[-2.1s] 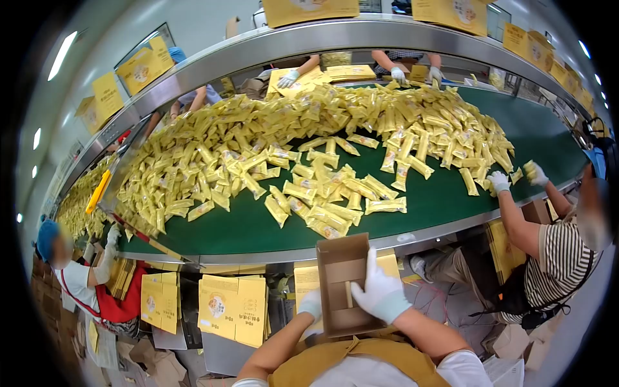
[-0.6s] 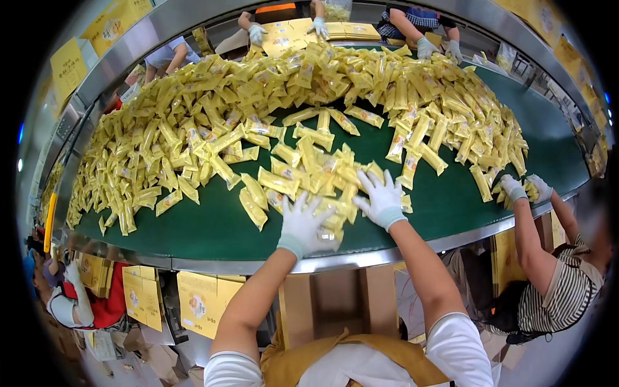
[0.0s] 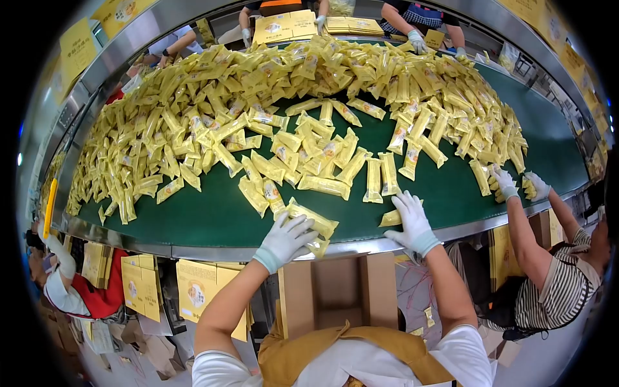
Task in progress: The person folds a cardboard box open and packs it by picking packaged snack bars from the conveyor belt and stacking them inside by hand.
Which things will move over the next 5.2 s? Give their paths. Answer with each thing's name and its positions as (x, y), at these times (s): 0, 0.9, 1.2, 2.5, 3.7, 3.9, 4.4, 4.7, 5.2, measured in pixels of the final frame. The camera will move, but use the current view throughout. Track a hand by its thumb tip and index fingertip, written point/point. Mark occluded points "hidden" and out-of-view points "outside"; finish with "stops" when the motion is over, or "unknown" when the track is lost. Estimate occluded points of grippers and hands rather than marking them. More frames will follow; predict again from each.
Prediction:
bunch of yellow snack bars: (309, 225) (320, 203) (330, 186) (340, 151) (285, 210) (297, 263) (346, 286) (340, 277) (337, 275)
bunch of yellow snack bars: (393, 219) (378, 173) (384, 162) (360, 189) (379, 244) (334, 294) (330, 307) (330, 308) (337, 309)
left hand: (306, 253)/(316, 233) (316, 216)/(322, 198) (330, 194)/(334, 182) (349, 170)/(334, 141) (302, 238)/(279, 191) (302, 274)/(316, 235) (344, 287)/(355, 262) (339, 292)/(353, 256) (296, 241)/(303, 234)
right hand: (388, 230)/(393, 200) (382, 191)/(388, 181) (388, 170)/(392, 164) (363, 206)/(357, 173) (380, 294)/(381, 227) (348, 319)/(326, 288) (334, 332)/(324, 304) (338, 326)/(333, 314) (359, 309)/(352, 295)

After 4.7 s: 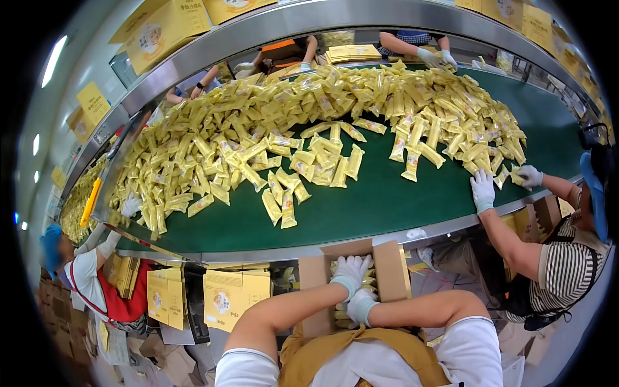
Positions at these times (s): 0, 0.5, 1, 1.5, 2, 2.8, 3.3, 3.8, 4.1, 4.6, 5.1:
bunch of yellow snack bars: hidden hidden hidden (311, 183) (284, 206) (279, 204) (311, 187) (284, 206) (288, 214) (323, 199) (282, 194)
bunch of yellow snack bars: hidden hidden hidden (386, 176) (389, 192) (395, 188) (405, 187) (411, 196) (393, 201) (377, 202) (394, 206)
left hand: (356, 288)/(366, 253) (312, 229)/(318, 225) (315, 171)/(299, 159) (330, 209)/(332, 185) (285, 217)/(277, 202) (287, 209)/(274, 207) (310, 197)/(303, 186) (295, 215)/(271, 193) (298, 230)/(278, 204) (340, 199)/(337, 193) (292, 199)/(288, 185)
right hand: (356, 318)/(350, 309) (372, 293)/(364, 278) (391, 150)/(398, 140) (371, 189)/(373, 174) (385, 217)/(387, 192) (388, 200)/(402, 194) (412, 201)/(417, 192) (408, 212)/(426, 182) (395, 224)/(399, 196) (372, 216)/(378, 195) (395, 222)/(397, 192)

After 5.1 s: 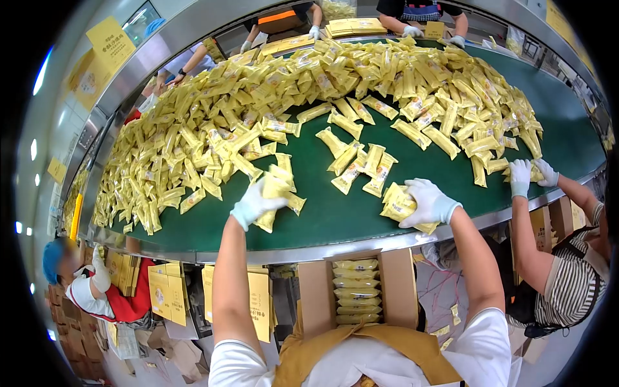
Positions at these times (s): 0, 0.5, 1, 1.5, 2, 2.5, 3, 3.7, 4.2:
bunch of yellow snack bars: (275, 193) (284, 220) (264, 230) (307, 200) (334, 216) (313, 215) (315, 261) (363, 279) (355, 275)
bunch of yellow snack bars: (403, 205) (414, 205) (400, 219) (396, 221) (386, 208) (395, 210) (343, 314) (352, 321) (359, 309)
left hand: (286, 201)/(282, 181) (276, 238)/(285, 205) (278, 242)/(273, 218) (323, 201)/(302, 192) (337, 241)/(332, 204) (328, 237)/(295, 194) (310, 262)/(318, 225) (359, 291)/(366, 257) (349, 243)/(356, 236)
right hand: (404, 224)/(407, 189) (412, 224)/(415, 199) (405, 245)/(407, 211) (400, 245)/(406, 215) (392, 227)/(393, 200) (390, 240)/(404, 184) (356, 323)/(338, 290) (362, 329)/(354, 306) (384, 201)/(387, 197)

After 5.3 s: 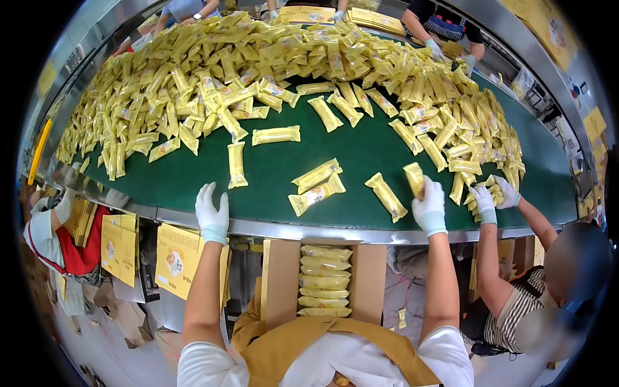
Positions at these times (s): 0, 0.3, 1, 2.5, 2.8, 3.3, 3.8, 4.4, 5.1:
yellow cardboard box: (325, 281) (325, 281) (325, 281) (325, 281) (325, 281) (325, 281) (325, 281) (323, 292) (343, 177)
bunch of yellow snack bars: (416, 181) (374, 176) (345, 202) (350, 190) (363, 184) (325, 296) (326, 292) (326, 292) hidden
left hand: (224, 195)/(214, 184) (227, 191)/(217, 186) (225, 191)/(217, 188) (225, 192)/(218, 189) (224, 192)/(218, 189) (223, 193)/(219, 189) (223, 194)/(218, 190) (251, 240)/(236, 222) (307, 241)/(288, 196)
right hand: (417, 197)/(422, 179) (375, 195)/(382, 180) (341, 225)/(342, 179) (338, 210)/(339, 174) (345, 221)/(357, 162) (327, 324)/(307, 282) (317, 302)/(320, 274) (351, 273)/(347, 265) (443, 215)/(427, 189)

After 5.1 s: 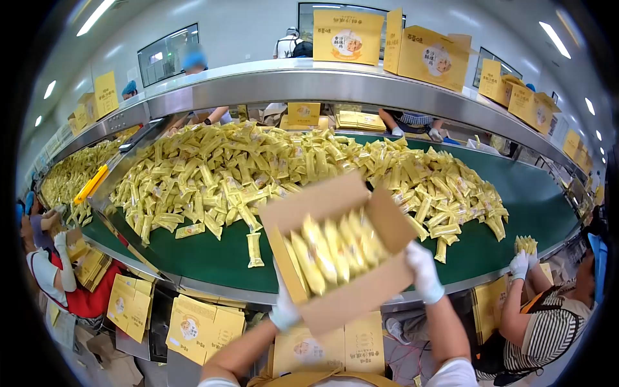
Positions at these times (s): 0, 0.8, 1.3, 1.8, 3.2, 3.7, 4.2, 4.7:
yellow cardboard box: (329, 346) (329, 346) (329, 346) (329, 346) (329, 346) (329, 346) (328, 344) (355, 344)
heap of yellow snack bars: hidden (417, 216) (417, 216) (401, 220) (325, 234) (320, 243) stops
left hand: (314, 297)/(299, 266) (324, 127)/(318, 101) (193, 224)/(185, 224) (249, 200)/(244, 197) (313, 220)/(306, 203) (276, 314)/(274, 320) (295, 321)/(276, 314) (314, 383)/(335, 377)
right hand: (408, 256)/(396, 244) (390, 120)/(395, 96) (464, 229)/(463, 228) (421, 213)/(427, 202) (348, 219)/(351, 219) (388, 299)/(387, 303) (374, 318)/(380, 313) (417, 307)/(406, 302)

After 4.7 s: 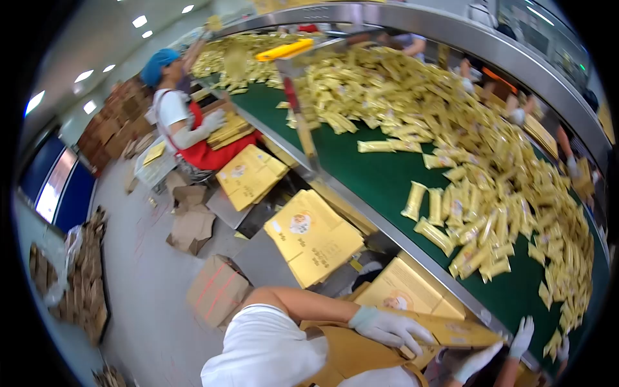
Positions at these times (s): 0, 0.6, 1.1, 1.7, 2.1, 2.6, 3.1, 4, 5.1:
yellow cardboard box: (440, 332) (447, 324) (433, 327) (440, 322) (454, 315) (431, 318) (431, 315) (423, 313) (423, 313)
heap of yellow snack bars: (469, 227) (469, 227) (469, 227) (469, 227) (469, 227) (469, 227) (469, 227) (480, 214) (488, 210)
bunch of yellow snack bars: hidden hidden hidden hidden hidden hidden hidden (491, 249) (496, 288)
left hand: (401, 346)/(417, 351) (401, 342)/(399, 327) (439, 309)/(456, 296) (407, 348)/(453, 316) (441, 315)/(462, 275) (413, 299)/(404, 295) (408, 296)/(408, 293) (459, 240)/(475, 215) (459, 233)/(458, 215)
right hand: (498, 338)/(492, 327) (468, 348)/(480, 329) (441, 358)/(450, 326) (457, 328)/(477, 311) (484, 334)/(485, 327) (432, 324)/(470, 307) (453, 336)/(478, 322) (481, 255)/(498, 233) (495, 296)/(506, 286)

